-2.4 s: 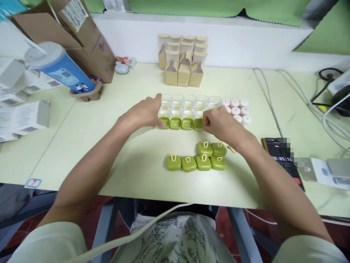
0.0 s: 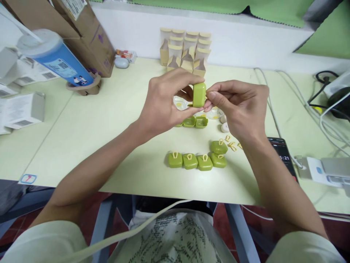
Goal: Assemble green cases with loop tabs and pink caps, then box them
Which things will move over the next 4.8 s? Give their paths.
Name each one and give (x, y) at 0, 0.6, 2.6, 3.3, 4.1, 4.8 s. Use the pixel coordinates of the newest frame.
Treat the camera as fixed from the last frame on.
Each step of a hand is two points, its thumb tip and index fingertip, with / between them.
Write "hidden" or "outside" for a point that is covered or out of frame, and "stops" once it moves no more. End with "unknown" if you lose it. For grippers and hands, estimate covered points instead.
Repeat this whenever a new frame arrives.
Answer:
green case shell: (200, 95) (204, 99) (215, 121) stops
green case shell: (175, 160) (175, 160) (175, 160) (175, 160) (179, 162) (203, 113)
yellow loop tab: (207, 94) (212, 95) (219, 137) hidden hidden hidden
left hand: (206, 107)/(206, 87) (214, 111)/(210, 85) (193, 123)/(195, 116) (166, 117)/(161, 106) (172, 165)/(181, 152) (212, 128)/(209, 103)
right hand: (204, 91)/(207, 96) (206, 91)/(213, 93) (226, 125)/(221, 129) (225, 120)/(219, 124) unknown

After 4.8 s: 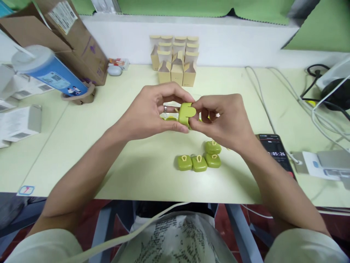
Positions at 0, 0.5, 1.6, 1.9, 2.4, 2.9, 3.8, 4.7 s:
green case shell: (187, 115) (187, 113) (156, 134) stops
green case shell: (184, 162) (184, 162) (184, 162) (183, 163) (187, 101) (192, 80) (198, 90) (204, 99)
yellow loop tab: (184, 158) (184, 158) (184, 158) hidden hidden hidden (208, 90) hidden
left hand: (198, 129)/(194, 105) (194, 129)/(192, 97) (158, 140)/(151, 131) (159, 139)/(152, 130) (190, 127)/(185, 94) (203, 107)/(187, 68) (196, 102)/(190, 76) (203, 107)/(200, 81)

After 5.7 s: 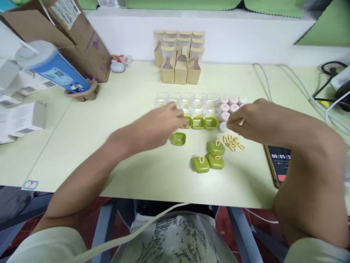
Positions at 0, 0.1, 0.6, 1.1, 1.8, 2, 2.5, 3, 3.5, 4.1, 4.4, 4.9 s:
green case shell: (179, 139) (179, 139) (176, 138) (171, 133) stops
green case shell: (201, 164) (201, 164) (201, 164) (201, 164) (201, 164) (201, 164) (189, 152) (187, 94) (187, 101) (194, 99) (195, 102) (191, 119)
yellow loop tab: (202, 159) (202, 159) (202, 159) (202, 159) (198, 153) (197, 151) (194, 145) (195, 96) (195, 102) (205, 100) hidden hidden
left hand: (165, 127)/(175, 131) (155, 125)/(162, 119) (154, 141)/(163, 111) (158, 138)/(165, 117) (159, 135)/(165, 112) (159, 135)/(164, 114) (174, 122)/(182, 105) (188, 107)/(190, 80) (194, 115)/(196, 92) (206, 112)/(204, 83) (204, 121)/(205, 85) (193, 127)/(204, 113)
right hand: (225, 121)/(233, 131) (206, 130)/(207, 134) (174, 142)/(183, 139) (172, 137)/(176, 131) (172, 139)/(176, 132) (173, 136)/(177, 129) (191, 158)/(188, 149) (190, 94)/(201, 90) (189, 98)/(197, 100) (199, 95)/(186, 93) (198, 96)/(188, 98) (212, 127)/(221, 134)

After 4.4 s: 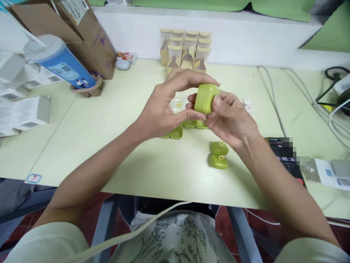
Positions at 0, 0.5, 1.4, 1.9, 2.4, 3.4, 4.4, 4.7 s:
green case shell: (207, 99) (199, 117) (191, 133) stops
green case shell: (219, 148) (219, 148) (219, 148) (219, 148) (220, 147) (207, 95) hidden hidden
yellow loop tab: (221, 144) (221, 144) hidden hidden hidden (208, 99) (188, 126) (183, 133)
left hand: (215, 118)/(215, 83) (199, 125)/(212, 111) (167, 135)/(172, 102) (163, 130)/(166, 112) (165, 132)/(171, 115) (212, 119)/(203, 90) (214, 125)/(211, 93) (212, 125)/(213, 88)
right hand: (211, 93)/(198, 95) (218, 126)/(227, 134) (199, 135)/(196, 136) (198, 133)/(198, 133) (223, 139)/(226, 139) (206, 100)/(212, 104) (201, 107)/(213, 104) (201, 94)/(196, 96)

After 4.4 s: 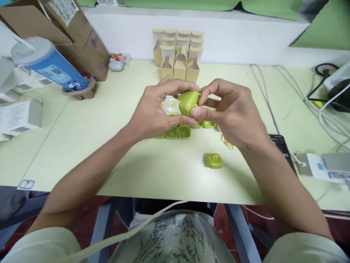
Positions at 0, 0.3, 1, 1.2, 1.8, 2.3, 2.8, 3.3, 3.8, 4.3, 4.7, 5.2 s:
green case shell: (189, 103) (192, 102) (179, 90) (182, 97) (187, 105) (184, 105) (194, 117) (199, 132) stops
green case shell: (213, 161) (213, 161) (213, 161) (213, 161) (213, 161) (213, 161) (213, 161) (213, 161) (213, 161) (213, 161) (203, 140) (184, 100)
yellow loop tab: (179, 126) (174, 134) hidden hidden hidden hidden hidden hidden hidden hidden hidden hidden
yellow loop tab: (216, 156) (216, 156) (216, 156) (216, 156) (216, 156) (216, 156) (216, 156) (216, 156) (216, 156) (216, 156) (209, 138) (194, 102)
left hand: (204, 126)/(200, 94) (202, 126)/(201, 89) (193, 107)/(182, 76) (191, 112)/(185, 93) (192, 117)/(189, 107) (194, 119)/(189, 95) (205, 132)/(198, 106) (159, 139)/(168, 98) (155, 138)/(172, 103) (164, 136)/(172, 108) (163, 137)/(169, 109) (199, 114)/(194, 95)
right hand: (189, 108)/(203, 105) (189, 96)/(187, 98) (156, 153)/(151, 151) (165, 153)/(163, 157) (180, 147)/(177, 151) (210, 137)/(203, 142) (201, 117)/(198, 111) (207, 130)/(202, 127) (206, 128)/(200, 129) (208, 127)/(205, 130) (213, 159)/(207, 155) (189, 100)/(200, 102)

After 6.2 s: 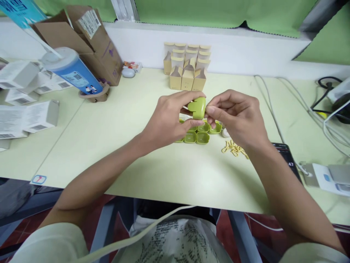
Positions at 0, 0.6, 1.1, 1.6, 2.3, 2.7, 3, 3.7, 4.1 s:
green case shell: (198, 108) (203, 111) (200, 103) (192, 116) (219, 126) (214, 139) stops
left hand: (214, 120)/(206, 102) (216, 128)/(213, 103) (213, 118)/(212, 91) (197, 126)/(202, 108) (187, 126)/(182, 113) (172, 147)/(164, 123) (172, 143)/(166, 125) (173, 142)/(164, 122) (163, 129)/(162, 121)
right hand: (202, 109)/(210, 109) (207, 111)/(195, 109) (206, 95)/(189, 110) unknown

